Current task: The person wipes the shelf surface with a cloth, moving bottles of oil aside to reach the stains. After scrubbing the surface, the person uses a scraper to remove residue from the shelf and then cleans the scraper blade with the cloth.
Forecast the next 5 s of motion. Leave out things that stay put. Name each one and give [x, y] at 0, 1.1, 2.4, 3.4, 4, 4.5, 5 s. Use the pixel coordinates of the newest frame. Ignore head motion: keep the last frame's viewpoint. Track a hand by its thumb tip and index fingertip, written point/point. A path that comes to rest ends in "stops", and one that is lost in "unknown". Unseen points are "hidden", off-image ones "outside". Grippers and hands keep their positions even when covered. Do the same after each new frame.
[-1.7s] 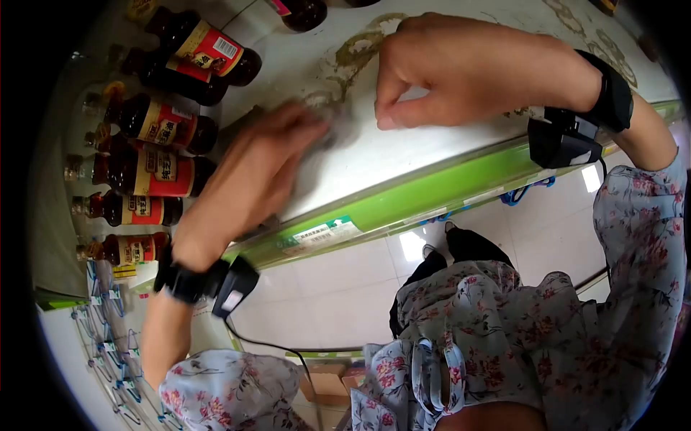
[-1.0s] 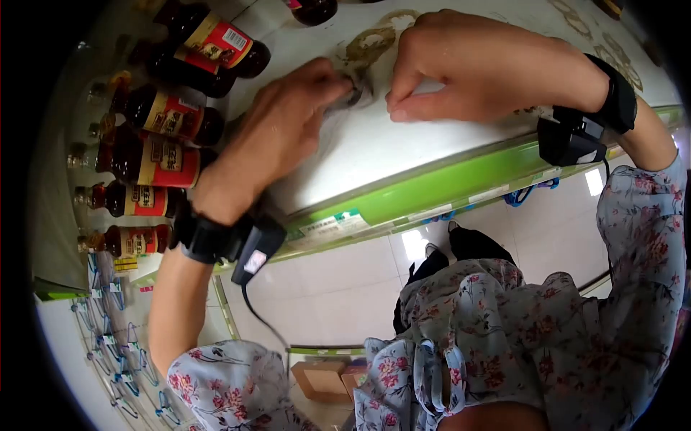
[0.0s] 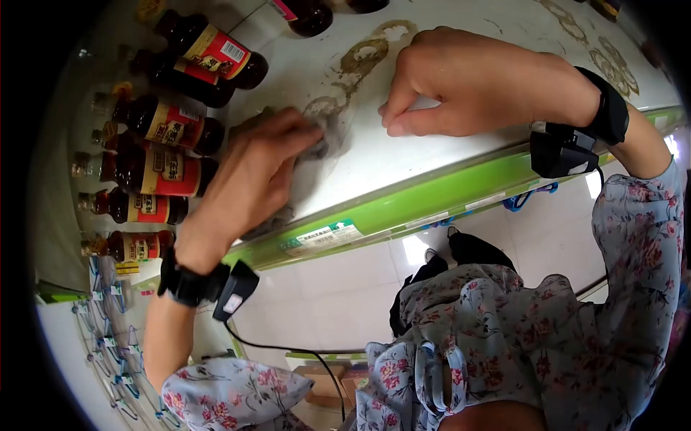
gray cleaning cloth: [302, 156] [269, 200] [262, 203] [268, 193] [289, 167] [297, 163] [266, 189]
left hand: [284, 153]/[313, 133] [269, 138]/[296, 119] [260, 156]/[289, 136] [287, 118]/[315, 100] [273, 169]/[299, 152] [274, 166]/[300, 148] [289, 122]/[311, 108]
right hand: [402, 126]/[420, 114] [403, 127]/[416, 116] [399, 121]/[422, 108] [395, 120]/[407, 112] [374, 49]/[566, 85] [359, 415]/[383, 379] [370, 119]/[383, 108]

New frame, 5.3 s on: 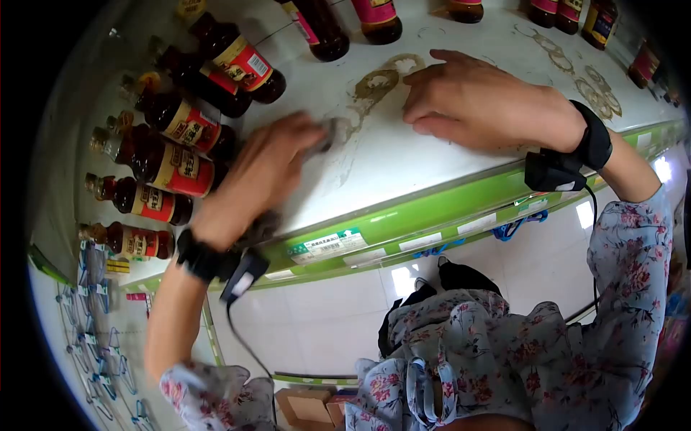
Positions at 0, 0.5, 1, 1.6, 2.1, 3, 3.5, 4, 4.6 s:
gray cleaning cloth: [283, 189] [287, 173] [280, 191] [284, 147] [290, 160] [298, 154] stops
left hand: [289, 150]/[319, 137] [302, 116]/[330, 103] [290, 131]/[317, 115] [281, 184]/[283, 144] [285, 182]/[274, 148] [285, 178]/[279, 144] [285, 177]/[279, 143] [285, 181]/[281, 144] [288, 182]/[285, 147]
right hand: [427, 125]/[425, 120] [423, 122]/[432, 123] [397, 109]/[371, 102] [334, 126]/[318, 111] [336, 125]/[327, 115] [356, 137]/[336, 119] [322, 107]/[322, 97] [345, 135]/[343, 127] [347, 122]/[347, 114]

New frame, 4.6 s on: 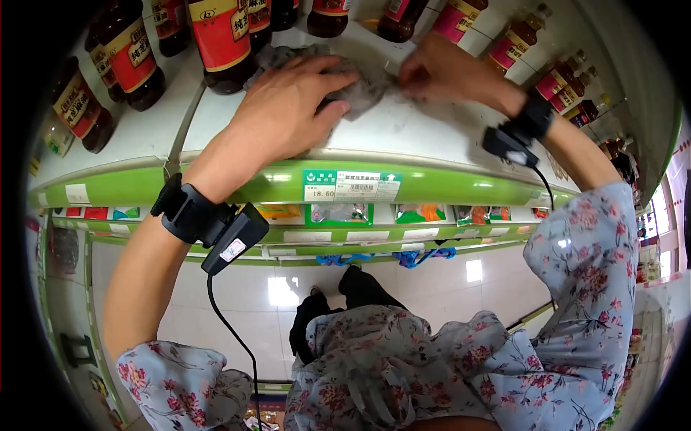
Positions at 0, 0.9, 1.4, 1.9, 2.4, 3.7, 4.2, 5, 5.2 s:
gray cleaning cloth: [354, 91] [364, 98] [363, 94] [364, 93] [339, 90] [353, 79] [346, 82] [357, 82] [398, 77]
left hand: [337, 106]/[351, 74] [376, 113]/[384, 74] [365, 111]/[368, 78] [366, 113]/[366, 83] [364, 114]/[365, 84] [363, 115]/[365, 89] [355, 113]/[356, 86] [375, 123]/[381, 60] [397, 90]/[403, 39]
right hand: [407, 89]/[406, 84] [420, 108]/[417, 104] [414, 86]/[409, 81] [413, 78]/[403, 72] [379, 88]/[375, 76] [403, 90]/[398, 79] [402, 107]/[396, 97] [408, 91]/[403, 88] [421, 60]/[418, 69]

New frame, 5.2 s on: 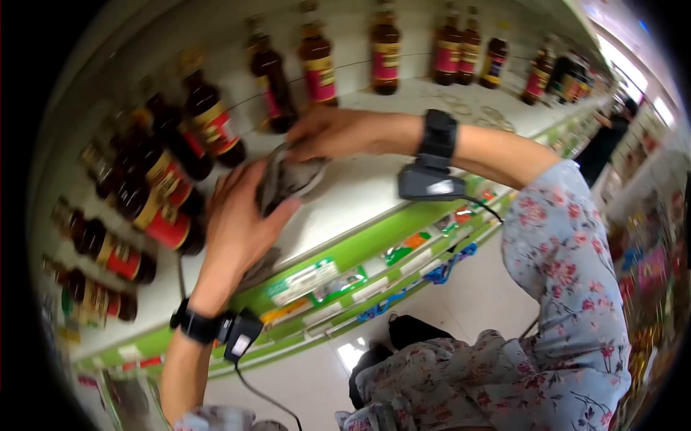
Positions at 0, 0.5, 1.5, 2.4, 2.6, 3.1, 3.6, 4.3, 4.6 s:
gray cleaning cloth: [281, 189] [268, 195] [271, 219] [258, 214] [279, 230] [282, 225] [282, 218] [283, 212] [289, 215]
left hand: [285, 200]/[265, 159] [257, 156]/[251, 147] [282, 185]/[289, 174] [275, 161]/[278, 158] [279, 223]/[290, 194] [276, 224]/[303, 201] [287, 193]/[315, 169] [268, 209]/[300, 184] [264, 224]/[295, 204]
right hand: [288, 163]/[295, 166] [307, 154]/[283, 139] [304, 150]/[306, 144] [272, 263]/[266, 229] [321, 261]/[306, 248] [377, 201]/[366, 199] [374, 218]/[363, 210] [375, 224]/[359, 215] [372, 231]/[364, 228]

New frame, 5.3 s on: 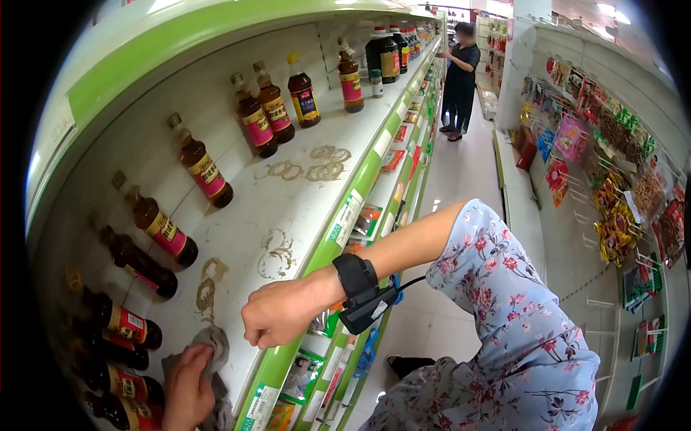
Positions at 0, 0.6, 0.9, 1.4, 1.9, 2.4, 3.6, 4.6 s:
gray cleaning cloth: [213, 372] [211, 369] [212, 374] [204, 389] [209, 393] [205, 390] [206, 401] [201, 393]
left hand: [200, 377]/[207, 350] [206, 373]/[213, 343] [205, 381]/[215, 352] [193, 352]/[184, 346] [199, 356]/[193, 336] [192, 357]/[191, 338] [191, 364]/[195, 347] [187, 357]/[191, 336]
right hand: [267, 346]/[263, 345] [264, 343]/[259, 338] [262, 341]/[256, 337] [264, 339]/[256, 336] [263, 338]/[258, 335] [264, 337]/[263, 335] [256, 335]/[261, 329] [251, 330]/[259, 327]

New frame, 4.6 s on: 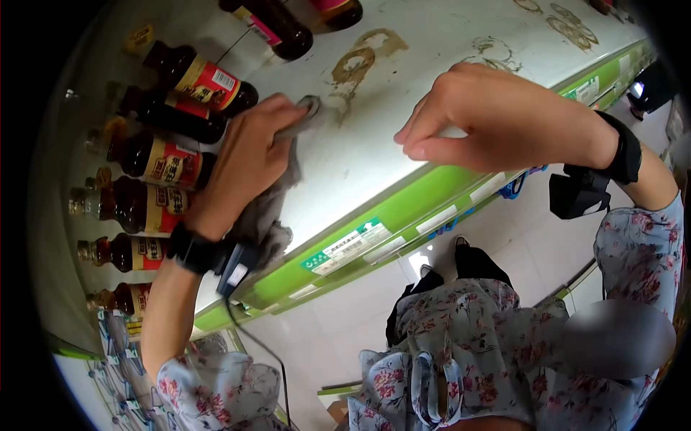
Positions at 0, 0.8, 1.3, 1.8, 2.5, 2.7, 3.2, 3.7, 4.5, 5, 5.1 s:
gray cleaning cloth: [272, 196] [277, 211] [283, 198] [282, 214] [292, 196] [297, 203] [281, 179] [286, 186] [275, 194] [268, 190] [269, 190]
left hand: [279, 140]/[302, 113] [276, 171]/[299, 144] [280, 150]/[306, 121] [275, 170]/[297, 149] [300, 146]/[319, 121] [298, 145]/[320, 120] [289, 136]/[306, 114] [294, 120]/[315, 100] [280, 138]/[293, 119] [289, 127]/[290, 123] [287, 134]/[287, 128]
right hand: [422, 144]/[429, 143] [393, 126]/[418, 117] [393, 125]/[428, 116] [403, 128]/[430, 114] [392, 122]/[429, 113] [396, 123]/[440, 110] [391, 124]/[433, 113] [397, 118]/[433, 109] [396, 117]/[431, 112] [396, 117]/[408, 115] [403, 113]/[426, 112]

